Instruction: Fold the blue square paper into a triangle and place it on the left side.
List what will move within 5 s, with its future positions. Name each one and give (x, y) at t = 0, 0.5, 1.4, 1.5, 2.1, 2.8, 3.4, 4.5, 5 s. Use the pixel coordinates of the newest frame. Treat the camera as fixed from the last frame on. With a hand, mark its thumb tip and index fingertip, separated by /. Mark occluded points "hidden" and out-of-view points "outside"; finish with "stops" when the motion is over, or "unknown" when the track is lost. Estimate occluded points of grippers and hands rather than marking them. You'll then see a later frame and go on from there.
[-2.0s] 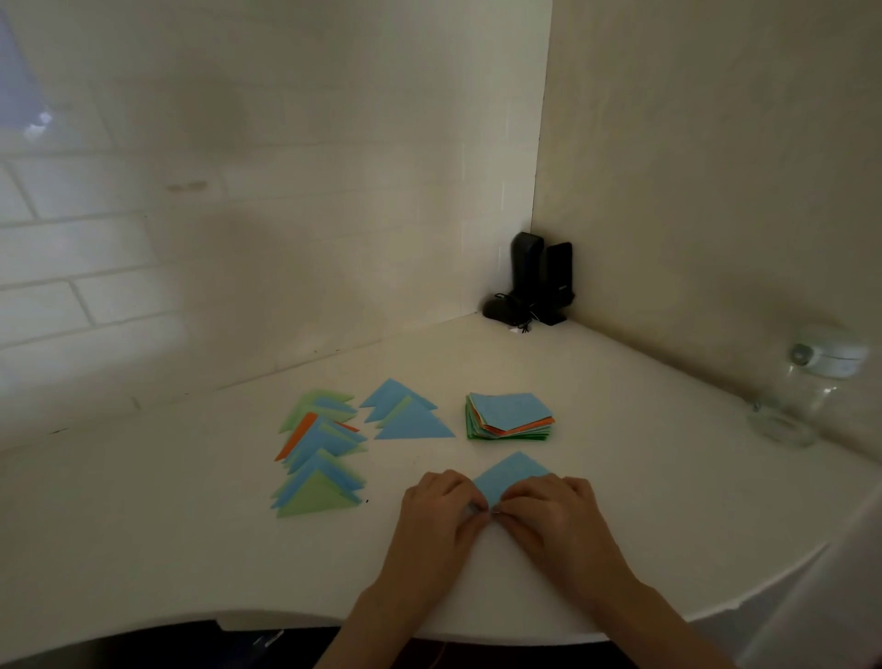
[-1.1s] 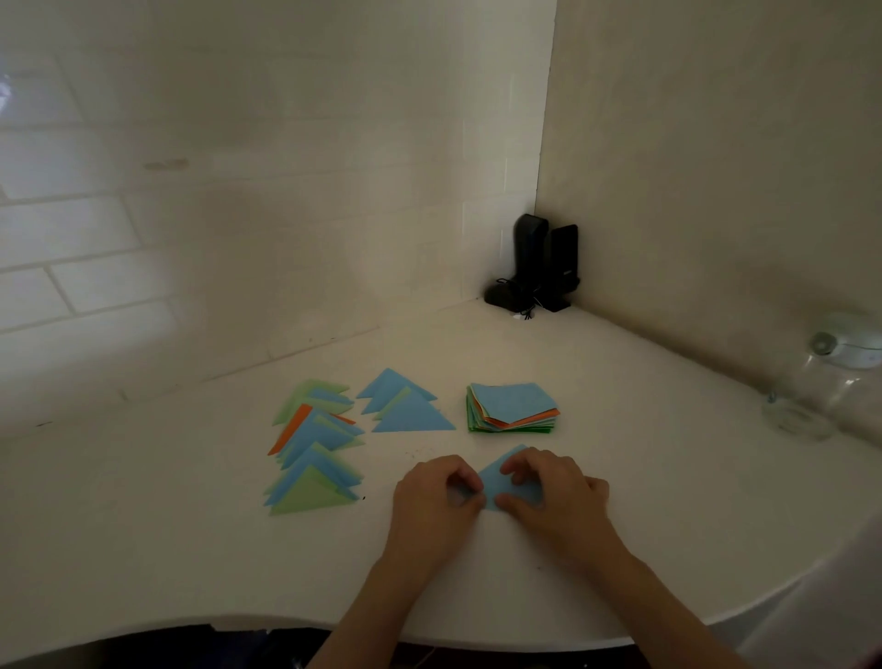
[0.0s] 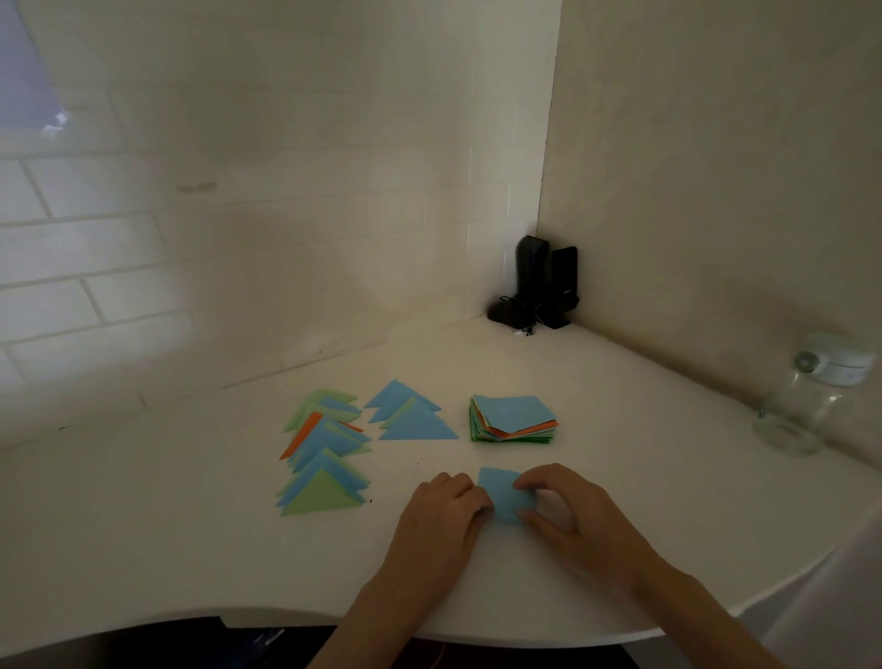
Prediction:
blue square paper: (504, 494) (496, 493) (501, 496) (498, 491) (500, 493) (466, 489) (466, 493) (465, 483) (424, 435)
left hand: (483, 507)/(489, 513) (488, 502)/(469, 508) (481, 498)/(478, 489) (472, 494)/(480, 491) (509, 522)/(499, 527) (458, 492)/(440, 493) (451, 485)/(437, 482) (451, 485)/(446, 489) (408, 425)/(409, 413)
right hand: (521, 509)/(513, 493) (506, 503)/(518, 515) (515, 506)/(508, 465) (518, 501)/(505, 468) (500, 503)/(498, 497) (479, 489)/(490, 498) (482, 492)/(504, 485) (493, 488)/(504, 478) (498, 434)/(498, 421)

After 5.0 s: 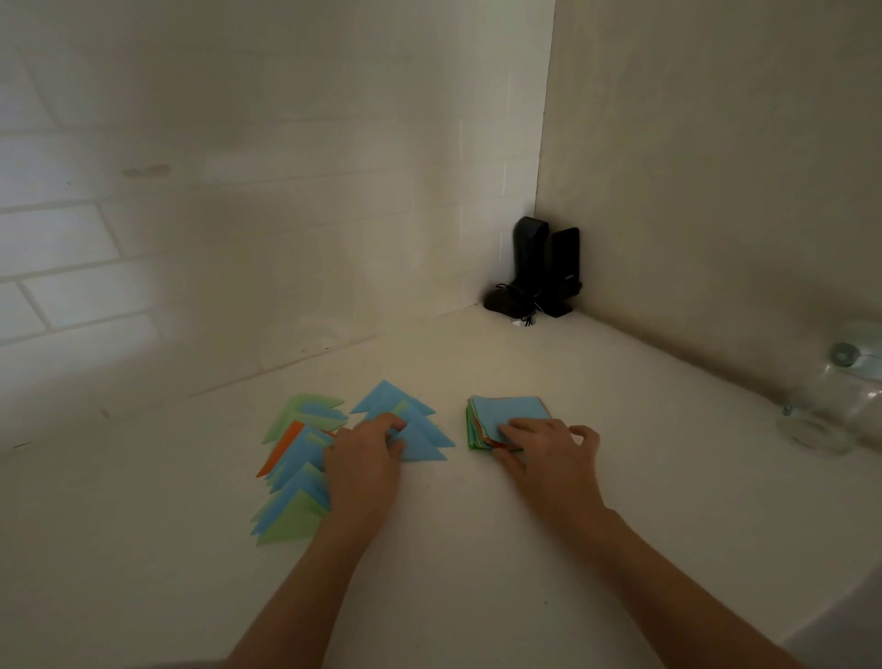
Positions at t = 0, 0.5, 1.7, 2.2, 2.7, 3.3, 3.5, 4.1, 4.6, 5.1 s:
blue square paper: (509, 415) (503, 420) (513, 496) (511, 495) (504, 500) (494, 514) (492, 520) (492, 508) stops
left hand: (399, 433)/(400, 419) (426, 469)/(427, 444) (497, 527)/(489, 527) (495, 520)/(492, 505) (461, 519)/(485, 502) (466, 540)/(482, 527) (478, 544)/(484, 540) (488, 521)/(459, 519) (475, 521)/(452, 514) (443, 511)/(469, 519)
right hand: (499, 441)/(498, 426) (491, 450)/(495, 444) (511, 527)/(513, 535) (504, 526)/(508, 494) (508, 518)/(513, 502) (508, 521)/(506, 527) (513, 538)/(510, 520) (499, 529)/(513, 536) (501, 532)/(510, 501) (521, 534)/(502, 493)

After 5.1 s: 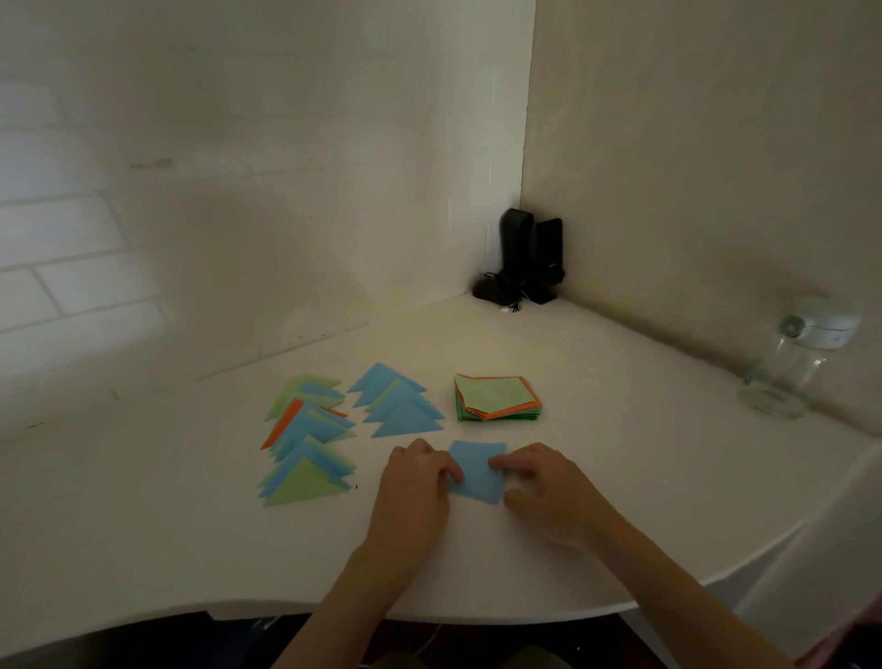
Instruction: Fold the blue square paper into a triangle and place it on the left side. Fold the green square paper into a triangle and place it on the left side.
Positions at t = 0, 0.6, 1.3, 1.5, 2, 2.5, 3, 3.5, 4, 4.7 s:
blue square paper: (478, 470) (476, 475) (465, 473) (465, 473) (464, 480) (467, 480) (417, 437) (413, 433) (421, 434) (411, 435)
light green square paper: (495, 395) (495, 395) (495, 395) (495, 395) (495, 395) (495, 395) (495, 395) (487, 395) (485, 402) (491, 467)
left hand: (434, 473)/(458, 480) (466, 499)/(473, 497) (457, 476)/(432, 484) (465, 469)/(430, 483) (433, 473)/(422, 472) (465, 472)/(446, 443) (400, 436)/(402, 431) (399, 436)/(394, 417) (428, 454)/(432, 431) (477, 494)/(465, 494)
right hand: (505, 491)/(488, 457) (487, 500)/(483, 467) (477, 471)/(492, 477) (467, 474)/(491, 480) (491, 486)/(503, 473) (494, 484)/(501, 479) (501, 433)/(501, 420) (483, 423)/(481, 423) (488, 420)/(492, 421) (487, 497)/(494, 498)

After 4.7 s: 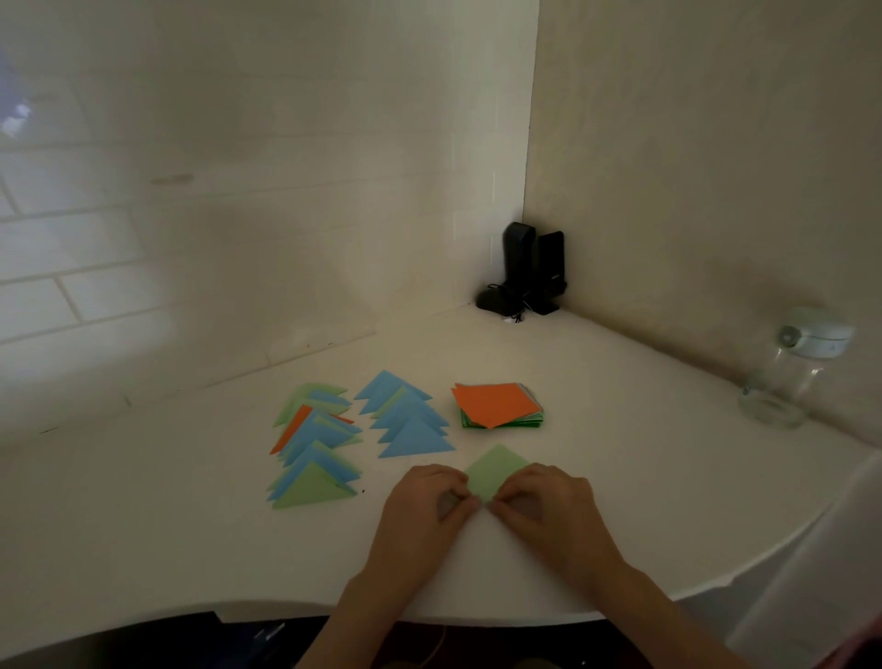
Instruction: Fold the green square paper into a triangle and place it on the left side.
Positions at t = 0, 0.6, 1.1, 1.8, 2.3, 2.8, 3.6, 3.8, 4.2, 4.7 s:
light green square paper: (495, 472) (489, 470) (481, 474) (480, 492) (482, 484) (483, 478) (489, 494) (484, 500) (484, 496) (465, 491)
left hand: (482, 499)/(469, 499) (475, 494)/(468, 479) (452, 486)/(463, 476) (458, 512)/(472, 507) (477, 501)/(455, 498) (485, 491)/(456, 497) (461, 493)/(482, 490) (445, 485)/(476, 493) (493, 526)/(479, 495) (450, 509)/(446, 502)
right hand: (492, 501)/(498, 503) (481, 495)/(489, 471) (483, 498)/(485, 485) (492, 509)/(500, 496) (492, 509)/(498, 509) (484, 498)/(506, 511) (540, 489)/(499, 471) (507, 489)/(487, 475) (493, 503)/(492, 497) (482, 494)/(482, 494)

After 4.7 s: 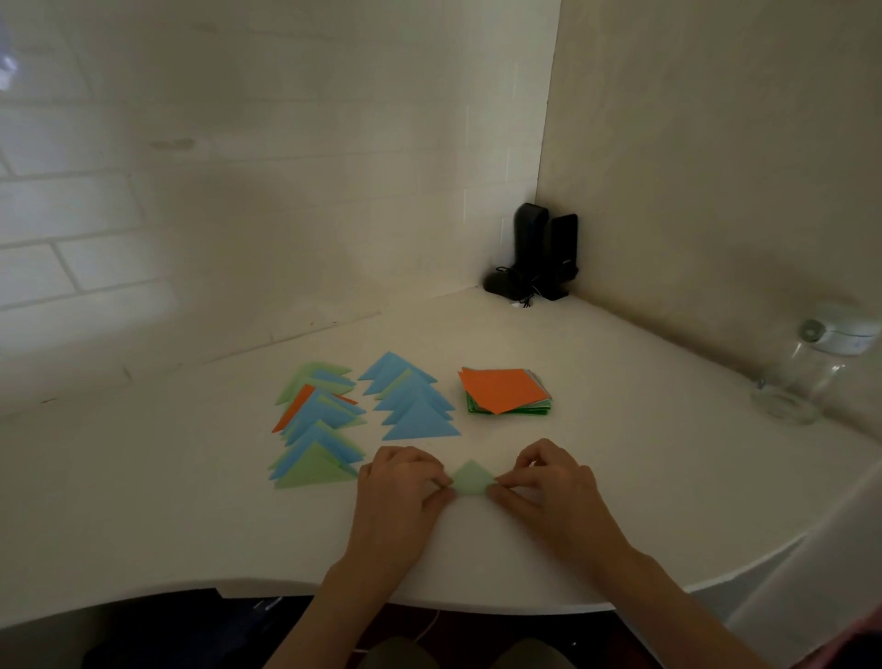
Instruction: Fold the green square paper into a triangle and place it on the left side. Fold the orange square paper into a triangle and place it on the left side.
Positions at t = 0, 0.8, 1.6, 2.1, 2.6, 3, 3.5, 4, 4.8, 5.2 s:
light green square paper: (473, 479) (469, 473) (486, 480) (429, 443) (425, 427) stops
orange square paper: (503, 389) (503, 389) (503, 389) (503, 389) (493, 384) (512, 405) (508, 459) (508, 463) (490, 469) (498, 474)
left hand: (454, 494)/(451, 488) (454, 469)/(441, 471) (481, 470)/(455, 440) (416, 441)/(407, 433) (416, 432)/(405, 418) (462, 448)/(458, 426) (499, 481)/(489, 483) (490, 482)/(486, 474) (471, 508)/(488, 473) (478, 497)/(488, 490)
right hand: (488, 481)/(488, 481) (486, 481)/(501, 470) (497, 485)/(505, 480) (500, 433)/(507, 422) (489, 401)/(490, 399) (520, 431)/(517, 424) (498, 485)/(506, 487) (493, 488)/(508, 462) (496, 483)/(498, 483) (508, 479)/(509, 490)

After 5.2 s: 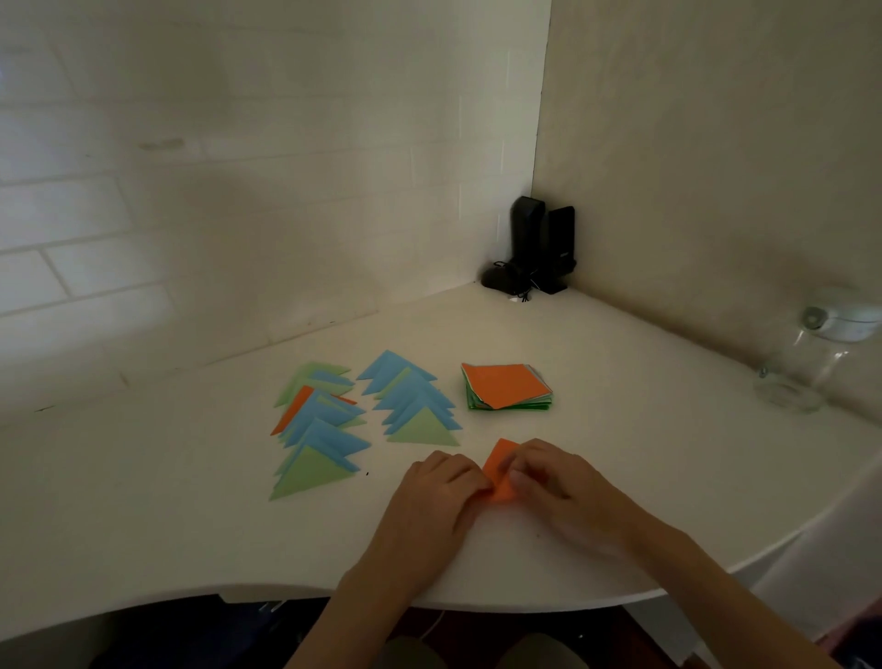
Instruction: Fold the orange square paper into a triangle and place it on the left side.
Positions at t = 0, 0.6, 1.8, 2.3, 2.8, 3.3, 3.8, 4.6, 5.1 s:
orange square paper: (500, 472) (493, 465) (497, 476) (493, 474) (478, 475) (478, 473) (480, 479) (460, 468) (426, 445)
left hand: (481, 494)/(491, 488) (490, 486)/(475, 489) (461, 470)/(498, 475) (493, 506)/(490, 501) (465, 482)/(451, 488) (478, 469)/(452, 467) (443, 475)/(447, 465) (445, 460)/(452, 447) (415, 446)/(411, 434)
right hand: (510, 476)/(511, 487) (510, 491)/(513, 488) (529, 460)/(500, 445) (499, 494)/(497, 492) (490, 482)/(494, 478) (477, 478)/(498, 473) (509, 487)/(506, 470) (507, 467)/(509, 462) (490, 409)/(494, 388)

